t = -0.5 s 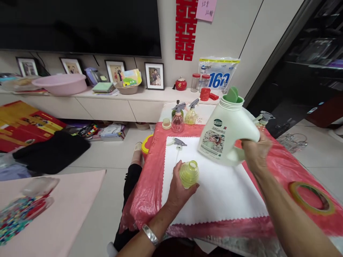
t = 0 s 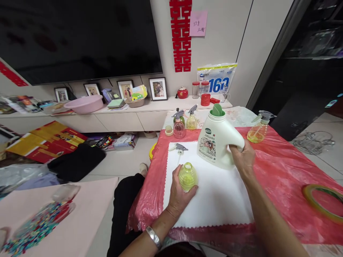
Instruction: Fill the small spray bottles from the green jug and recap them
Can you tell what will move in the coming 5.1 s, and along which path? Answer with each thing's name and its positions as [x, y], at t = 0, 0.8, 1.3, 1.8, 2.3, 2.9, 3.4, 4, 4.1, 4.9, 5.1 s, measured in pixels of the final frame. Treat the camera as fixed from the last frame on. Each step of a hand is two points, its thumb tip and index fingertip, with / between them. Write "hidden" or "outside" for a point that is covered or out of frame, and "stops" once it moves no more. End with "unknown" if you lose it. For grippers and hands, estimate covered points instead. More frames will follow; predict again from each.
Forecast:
small yellow ribbed bottle: [188, 177] [190, 177] [189, 176] [189, 176] [189, 176] [189, 176] [186, 172] [182, 172] [187, 176] [200, 186] [200, 184]
grey trigger spray head with tube: [181, 148] [181, 148] [181, 148] [175, 147] [200, 151] [252, 157] [308, 160] [313, 159] [306, 159] [239, 167] [216, 168]
left hand: [193, 185]/[179, 166] [180, 179]/[178, 167] [176, 163]/[174, 159] [172, 159]/[172, 163] [185, 176]/[184, 179] [181, 172]/[178, 170] [194, 179]/[181, 163] [190, 179]/[179, 163] [195, 185]/[182, 165] [205, 195]/[197, 171] [206, 192]/[198, 170]
right hand: [231, 144]/[233, 142] [260, 155]/[267, 145] [269, 158]/[277, 149] [254, 161]/[255, 153] [218, 189]/[208, 172] [254, 172]/[242, 165] [288, 169]/[288, 160] [287, 170]/[289, 159] [282, 171]/[287, 157] [228, 180]/[228, 169] [211, 177]/[209, 171]

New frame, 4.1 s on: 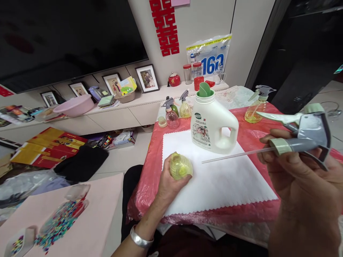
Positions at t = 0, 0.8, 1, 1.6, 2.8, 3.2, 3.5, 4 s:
small yellow ribbed bottle: [180, 166] [194, 175] [194, 173] [191, 174] [187, 176] stops
grey trigger spray head with tube: [309, 133] [231, 152] [207, 155] [196, 157] [185, 158] stops
left hand: [189, 174]/[175, 155] [201, 182]/[191, 160] [202, 180]/[191, 158] [201, 183]/[190, 158] [186, 168]/[184, 160] stops
right hand: [278, 151]/[285, 135] [218, 168]/[218, 155] [201, 166]/[199, 159] [193, 166]/[191, 163] [190, 167]/[182, 159] [189, 169]/[186, 163] [189, 169]/[186, 162] [188, 168]/[184, 165]

